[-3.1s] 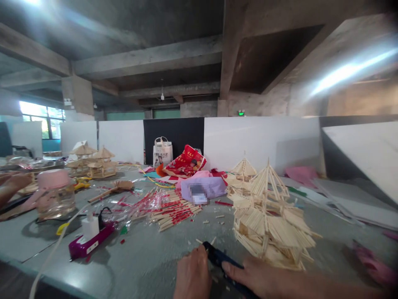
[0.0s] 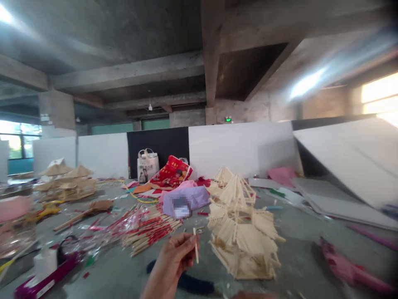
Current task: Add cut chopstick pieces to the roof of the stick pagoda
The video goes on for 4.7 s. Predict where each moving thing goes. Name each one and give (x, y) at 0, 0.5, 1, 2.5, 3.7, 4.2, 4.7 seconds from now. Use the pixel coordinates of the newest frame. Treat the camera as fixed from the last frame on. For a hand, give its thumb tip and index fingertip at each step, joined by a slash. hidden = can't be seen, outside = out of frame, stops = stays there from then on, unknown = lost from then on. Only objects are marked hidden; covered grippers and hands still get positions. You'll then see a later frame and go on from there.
short cut chopstick piece: (196, 246) (238, 205) (240, 198) (243, 202) stops
left hand: (199, 237)/(201, 240) (240, 200)/(236, 201) (239, 193)/(238, 193) (239, 195)/(240, 194) stops

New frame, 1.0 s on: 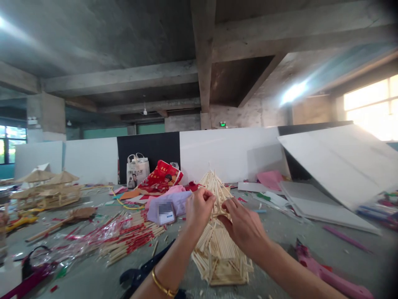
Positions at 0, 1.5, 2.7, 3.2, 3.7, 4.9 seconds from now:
short cut chopstick piece: (215, 202) (217, 207) (218, 206) (218, 205) (218, 204) (209, 229)
left hand: (214, 197)/(213, 197) (214, 199)/(216, 198) (214, 199)/(215, 198) (215, 199)/(216, 197) (214, 200)/(216, 199) (211, 236)/(213, 231)
right hand: (224, 215)/(224, 211) (220, 211)/(221, 208) (221, 211)/(222, 209) (227, 218)/(224, 213) (223, 214)/(222, 210) (249, 233)/(245, 230)

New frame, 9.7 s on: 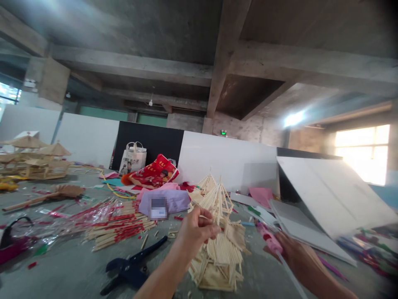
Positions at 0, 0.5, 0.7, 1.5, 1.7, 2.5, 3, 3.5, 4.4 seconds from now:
pink hot glue gun: (271, 241) (281, 272) (279, 267) (271, 248) stops
short cut chopstick piece: (218, 224) (213, 209) (215, 204) (218, 205) (219, 205) (219, 205) (222, 207) stops
left hand: (220, 227)/(212, 218) (218, 210)/(210, 202) (219, 206)/(210, 199) (214, 201)/(212, 189) (214, 202)/(213, 193) (216, 203)/(216, 204) stops
right hand: (270, 248)/(273, 247) (266, 245)/(267, 249) (239, 224)/(238, 228) (221, 215)/(218, 204) (221, 214)/(218, 204) (221, 213)/(217, 206) (229, 216)/(224, 207) (229, 220)/(223, 209) (225, 218)/(221, 208)

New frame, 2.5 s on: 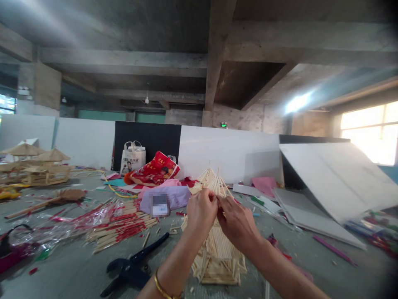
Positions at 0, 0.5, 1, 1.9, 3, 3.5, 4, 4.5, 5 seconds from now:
right hand: (220, 208)/(216, 200) (227, 211)/(222, 201) (227, 214)/(221, 204) (224, 213)/(219, 203) (222, 214)/(217, 200) stops

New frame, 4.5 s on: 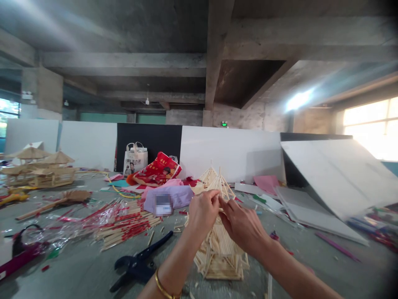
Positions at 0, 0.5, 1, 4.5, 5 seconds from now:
short cut chopstick piece: hidden hidden hidden (157, 227) (208, 210)
left hand: (217, 196)/(221, 192) (215, 198)/(218, 194) (215, 201)/(218, 197) (160, 223)/(154, 233) (209, 208)/(207, 216)

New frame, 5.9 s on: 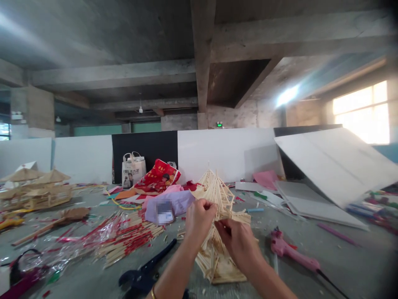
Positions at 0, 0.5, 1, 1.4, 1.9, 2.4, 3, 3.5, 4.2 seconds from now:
right hand: (218, 222)/(221, 236) (214, 215)/(218, 227) (215, 214)/(219, 227) (216, 212)/(219, 223) (216, 212)/(219, 223) (216, 213)/(219, 223) stops

